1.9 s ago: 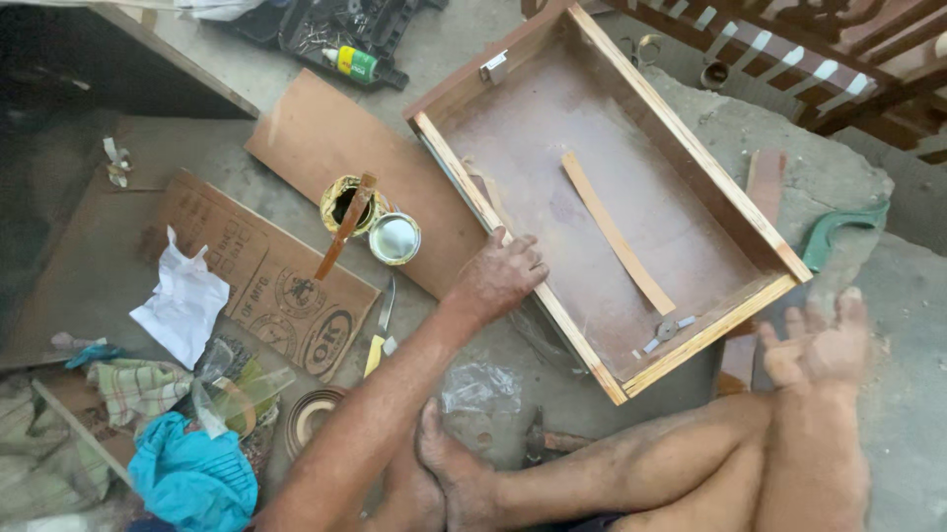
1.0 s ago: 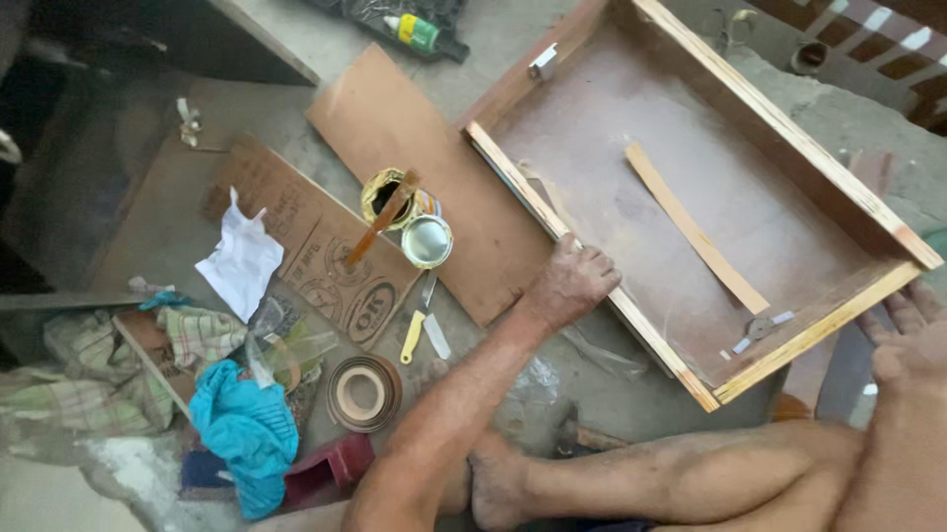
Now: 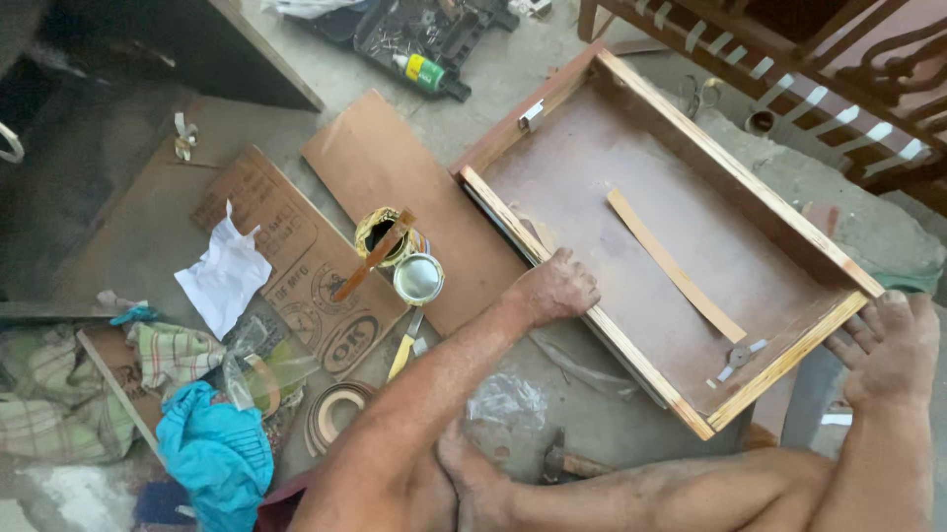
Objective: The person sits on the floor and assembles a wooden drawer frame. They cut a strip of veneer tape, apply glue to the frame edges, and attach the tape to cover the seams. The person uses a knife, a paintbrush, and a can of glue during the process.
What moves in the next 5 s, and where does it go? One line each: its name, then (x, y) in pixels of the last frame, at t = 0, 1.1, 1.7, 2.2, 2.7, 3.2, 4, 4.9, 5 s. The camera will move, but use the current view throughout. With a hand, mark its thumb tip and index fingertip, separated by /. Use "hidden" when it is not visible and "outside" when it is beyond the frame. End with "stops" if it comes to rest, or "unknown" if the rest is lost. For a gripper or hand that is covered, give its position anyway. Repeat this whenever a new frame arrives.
wooden drawer: (666, 236) (608, 251) (657, 245) stops
roll of veneer tape: (337, 417) (337, 417) (337, 417) (337, 417) (337, 417) (341, 403) (490, 431) (481, 414) (484, 412)
left hand: (585, 291)/(583, 289) (500, 343)/(497, 333) (323, 369)/(316, 352) (321, 369)/(323, 354) (319, 374)/(324, 367) (328, 350)/(326, 346) (536, 443)/(557, 428) (532, 400)/(523, 365) (530, 406)/(522, 368)
right hand: (901, 295)/(899, 277) (430, 399)/(398, 374) (607, 377)/(606, 355) (489, 435)/(478, 415) (503, 426)/(491, 405) (517, 424)/(507, 401) (562, 383)/(551, 364) (539, 391)/(571, 335) (540, 387)/(574, 334)

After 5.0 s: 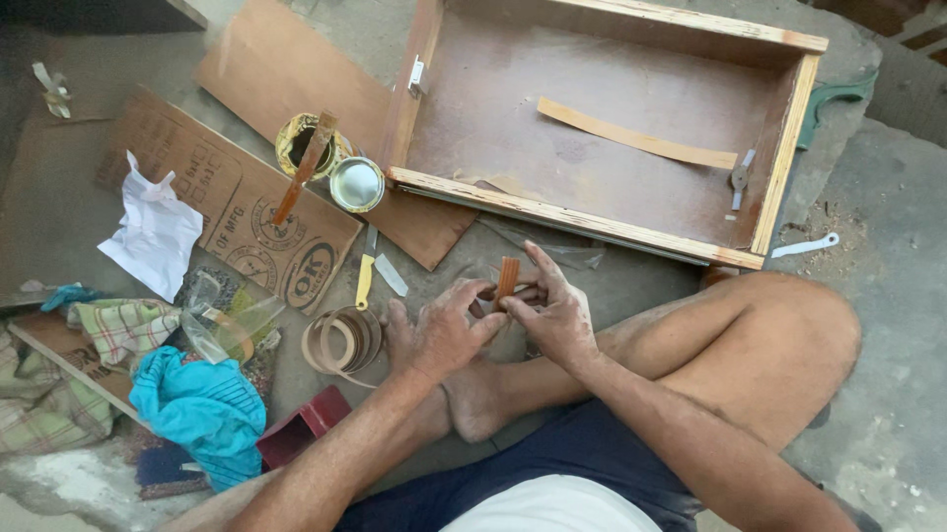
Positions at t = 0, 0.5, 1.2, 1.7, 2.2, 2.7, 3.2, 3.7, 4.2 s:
roll of veneer tape: (444, 337) (452, 325) (436, 315) (516, 278) (619, 294) (814, 260) (890, 341) (853, 323) (831, 317)
open glue can: (311, 148) (311, 148) (310, 172) (277, 120) (303, 119) stops
left hand: (500, 321)/(486, 287) (401, 229)/(367, 176) (304, 208)/(282, 124) (356, 163)/(336, 105) unknown
right hand: (507, 301)/(529, 241) (536, 273)/(572, 217) (533, 280)/(560, 225) (547, 282)/(564, 244) (620, 271)/(626, 257) (681, 269)/(712, 243) (681, 302)/(734, 256) (660, 307)/(711, 261) (658, 307)/(708, 262)

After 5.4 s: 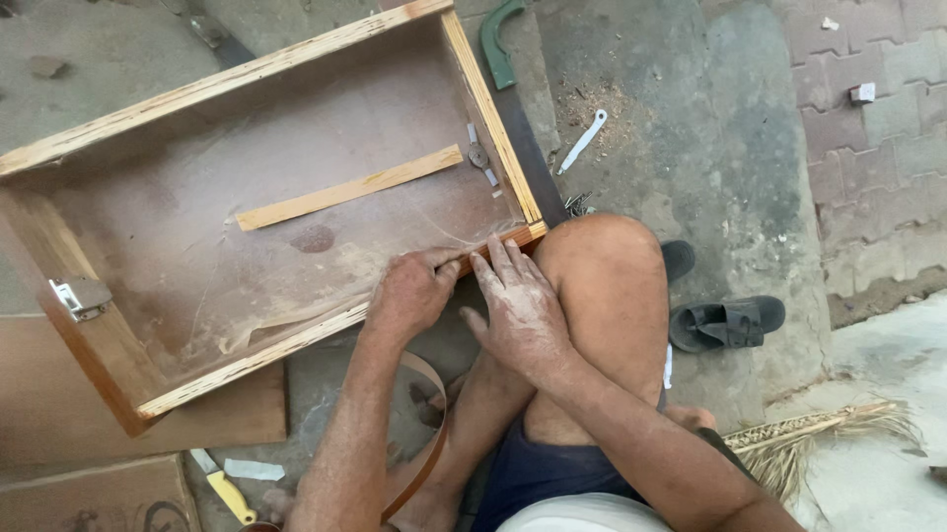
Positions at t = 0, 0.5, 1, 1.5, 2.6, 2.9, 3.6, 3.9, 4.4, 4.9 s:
roll of veneer tape: (436, 384) (350, 316) (77, 531) outside outside (52, 528) outside outside outside (38, 498)
yellow-handled knife: (222, 486) (222, 486) (222, 486) (222, 486) (222, 486) (217, 478) (207, 460) (195, 471) outside (62, 459)
left hand: (456, 265)/(458, 252) (342, 340)/(330, 336) (37, 458)/(21, 466) (53, 437)/(26, 456) (110, 422)/(78, 417) (166, 470)/(154, 472) (237, 483)/(217, 490) (227, 482)/(190, 485) outside (93, 494)/(64, 471)
right hand: (469, 316)/(481, 254) (454, 293)/(460, 231) (460, 292)/(468, 239) (468, 293)/(473, 246) (119, 448)/(111, 425) (122, 441)/(116, 418) (124, 429)/(120, 407) (122, 428)/(116, 407) (118, 429)/(113, 409) (112, 428)/(104, 409)

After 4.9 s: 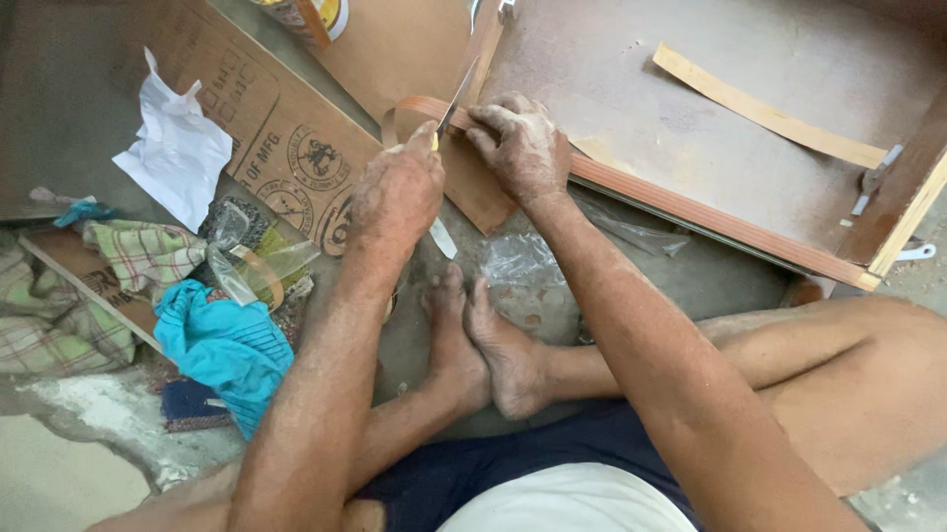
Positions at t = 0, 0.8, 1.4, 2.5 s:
roll of veneer tape: (397, 126) (386, 156) stops
yellow-handled knife: (445, 118) (455, 116) (463, 108) (452, 143)
left hand: (436, 157)/(429, 127) (445, 170)/(440, 126) (450, 170)/(445, 125) (446, 186)/(442, 150)

